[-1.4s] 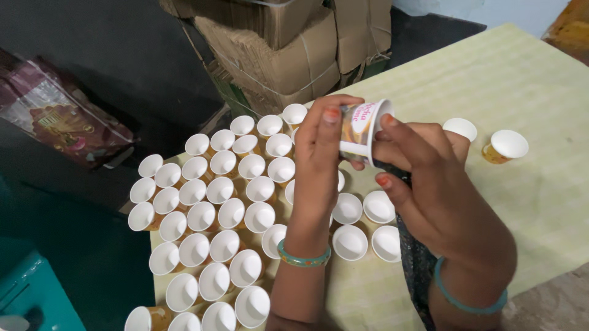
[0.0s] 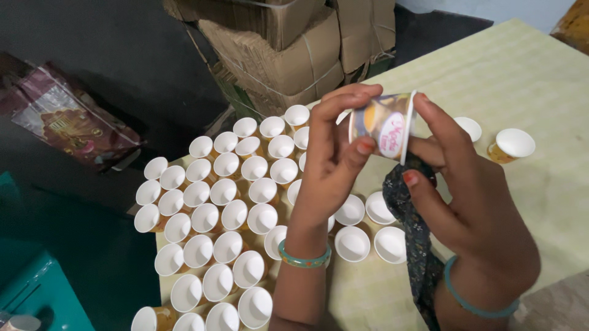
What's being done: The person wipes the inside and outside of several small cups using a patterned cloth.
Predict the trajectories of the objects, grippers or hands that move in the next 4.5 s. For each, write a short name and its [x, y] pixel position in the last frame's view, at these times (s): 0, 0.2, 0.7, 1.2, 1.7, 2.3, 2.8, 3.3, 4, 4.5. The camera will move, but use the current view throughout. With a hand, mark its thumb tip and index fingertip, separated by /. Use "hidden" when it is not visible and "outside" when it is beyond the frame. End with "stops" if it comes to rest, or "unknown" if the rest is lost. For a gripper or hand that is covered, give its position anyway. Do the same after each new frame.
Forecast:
multicolored printed paper cup: [382, 127] [388, 128] [384, 122] [368, 109] [384, 110] [378, 118] [395, 119] [397, 126] [406, 133] [398, 137]
dark floral cloth: [414, 225] [419, 227] [416, 218] [410, 218] [409, 206] [412, 208] [413, 210] [409, 214] [440, 205] [434, 216]
left hand: [364, 139]/[361, 107] [380, 157]/[358, 116] [381, 145]/[367, 105] [367, 128]/[352, 92] [376, 140]/[371, 111] [373, 137]/[369, 95] [390, 153]/[388, 122] [385, 155]/[387, 140] [392, 164]/[395, 141] [374, 157]/[384, 115]
right hand: [412, 173]/[422, 100] [396, 181]/[429, 93] [389, 152]/[418, 75] [383, 135]/[390, 69] [392, 147]/[409, 73] [396, 150]/[420, 75] [409, 153]/[429, 81] [406, 169]/[429, 86] [467, 151]/[494, 68] [437, 143]/[459, 125]

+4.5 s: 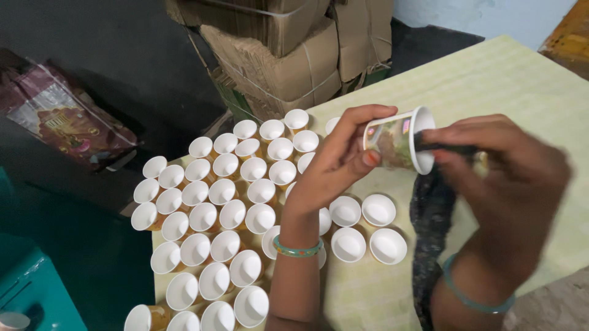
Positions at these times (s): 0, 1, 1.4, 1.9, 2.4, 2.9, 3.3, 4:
multicolored printed paper cup: [399, 140] [369, 156] [369, 153] [408, 147] [400, 145] [380, 126] [466, 120] [459, 165]
dark floral cloth: [432, 216] [415, 230] [418, 228] [424, 231] [435, 221] [446, 224] [469, 232] [443, 256]
left hand: [376, 157]/[385, 118] [383, 161]/[384, 115] [384, 164]/[382, 128] [386, 176]/[384, 149] [407, 172]/[407, 139] [396, 150]/[382, 103] [422, 169]/[407, 101] [402, 144]/[384, 99]
right hand: [436, 146]/[457, 128] [386, 153]/[399, 130] [418, 159]/[402, 135] [427, 168]/[400, 147] [454, 151]/[436, 148] [444, 147]/[449, 130] [500, 140]/[505, 136] [473, 167]/[482, 166]

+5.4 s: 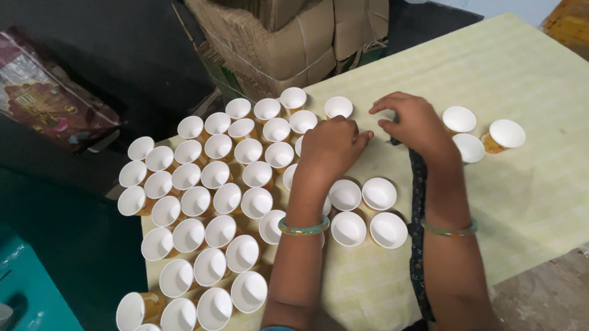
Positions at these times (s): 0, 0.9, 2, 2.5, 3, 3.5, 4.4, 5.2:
yellow paper cup: [338, 109] [355, 130] [368, 127] [373, 129] [334, 138] [296, 136] [378, 98] [370, 118]
dark floral cloth: [418, 211] [410, 200] [409, 175] [393, 175] [389, 178] [438, 147] [431, 183] [421, 167]
left hand: [370, 136]/[352, 145] [365, 125]/[370, 103] [396, 116]/[381, 104] [374, 98]/[350, 113] [368, 101]/[361, 97] [370, 105]/[370, 95] [377, 115]/[389, 87] [420, 117]/[416, 92]
right hand: [383, 124]/[374, 109] [383, 131]/[380, 132] [399, 112]/[411, 80] [450, 97]/[453, 89] [384, 127]/[394, 116] [510, 81]/[506, 80] [413, 136]/[421, 89] [437, 96]/[445, 95]

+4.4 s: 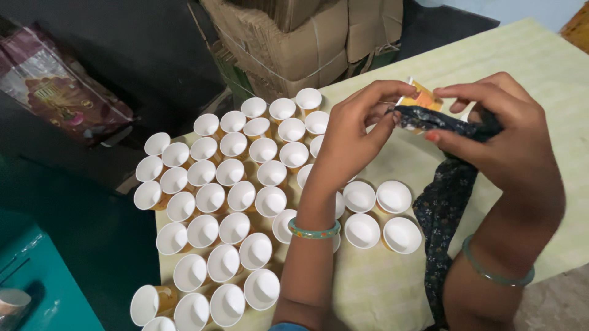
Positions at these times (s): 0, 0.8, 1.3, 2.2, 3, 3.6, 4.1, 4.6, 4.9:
yellow paper cup: [420, 101] [419, 120] [413, 93] [426, 111] [381, 89] [420, 109] [424, 109] [386, 77] [394, 90]
dark floral cloth: [448, 188] [439, 172] [423, 174] [431, 177] [408, 181] [419, 180] [417, 177] [397, 183] [395, 183]
left hand: [395, 118]/[409, 90] [439, 122]/[436, 95] [406, 101]/[402, 77] [420, 128]/[429, 76] [369, 99]/[359, 60] [414, 116]/[417, 92] [419, 115]/[428, 91] [367, 95]/[351, 70] [388, 105]/[389, 74]
right hand: [431, 141]/[441, 93] [458, 100]/[467, 100] [443, 100]/[437, 88] [453, 98]/[444, 85] [388, 133]/[392, 85] [417, 129]/[429, 91] [414, 143]/[433, 80] [379, 119]/[384, 69] [386, 120]/[392, 64]

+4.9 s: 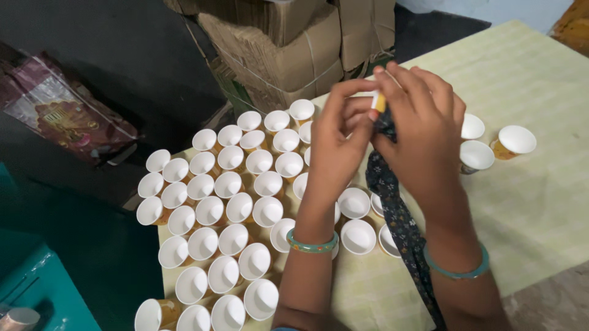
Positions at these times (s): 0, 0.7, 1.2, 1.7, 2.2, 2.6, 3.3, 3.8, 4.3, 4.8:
yellow paper cup: [379, 99] [414, 154] [432, 160] [416, 131] [419, 109] hidden hidden hidden hidden [418, 132]
dark floral cloth: [387, 188] [431, 202] [450, 207] [448, 170] [427, 169] [434, 169] [427, 181] [419, 162] [406, 173] [403, 192]
left hand: [375, 113]/[373, 84] [402, 163]/[437, 145] [410, 170]/[435, 169] [412, 132]/[430, 124] [424, 127]/[427, 111] [418, 132]/[421, 107] [397, 130]/[414, 125] [387, 139]/[400, 100] [400, 146]/[416, 82] [415, 129]/[430, 100]
right hand: [375, 127]/[375, 74] [424, 174]/[409, 138] [457, 159]/[436, 135] [438, 128]/[457, 108] [436, 126]/[448, 94] [444, 118]/[459, 87] [451, 139]/[446, 132] [511, 119]/[506, 100] [410, 154]/[423, 94] [410, 166]/[423, 122]

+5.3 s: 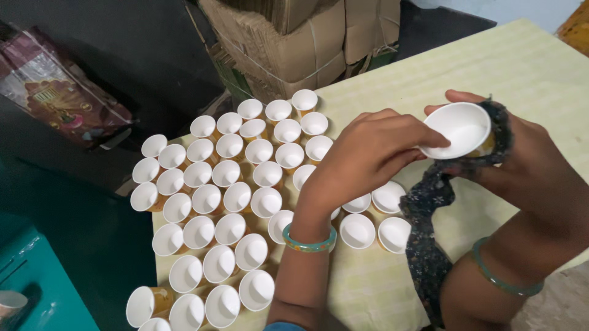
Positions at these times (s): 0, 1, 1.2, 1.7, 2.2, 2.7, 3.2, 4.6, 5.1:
yellow paper cup: [459, 132] [431, 97] [441, 91] [434, 97] [434, 112] [451, 123] [439, 109] [437, 91] [431, 90]
dark floral cloth: [426, 198] [416, 195] [428, 195] [418, 194] [415, 190] [420, 193] [423, 186] [423, 191] [416, 190]
left hand: [430, 156]/[445, 141] [441, 126]/[438, 113] [444, 122]/[454, 108] [434, 126]/[445, 112] [427, 131]/[442, 119] [445, 173]/[448, 141] [424, 142]/[437, 138] [411, 128]/[428, 108] [410, 125]/[424, 112]
right hand: [443, 173]/[450, 96] [429, 125]/[449, 72] [439, 114]/[458, 69] [431, 121]/[455, 69] [413, 154]/[437, 87] [430, 167]/[456, 84] [428, 141]/[456, 70] [444, 116]/[454, 59] [436, 117]/[449, 68]

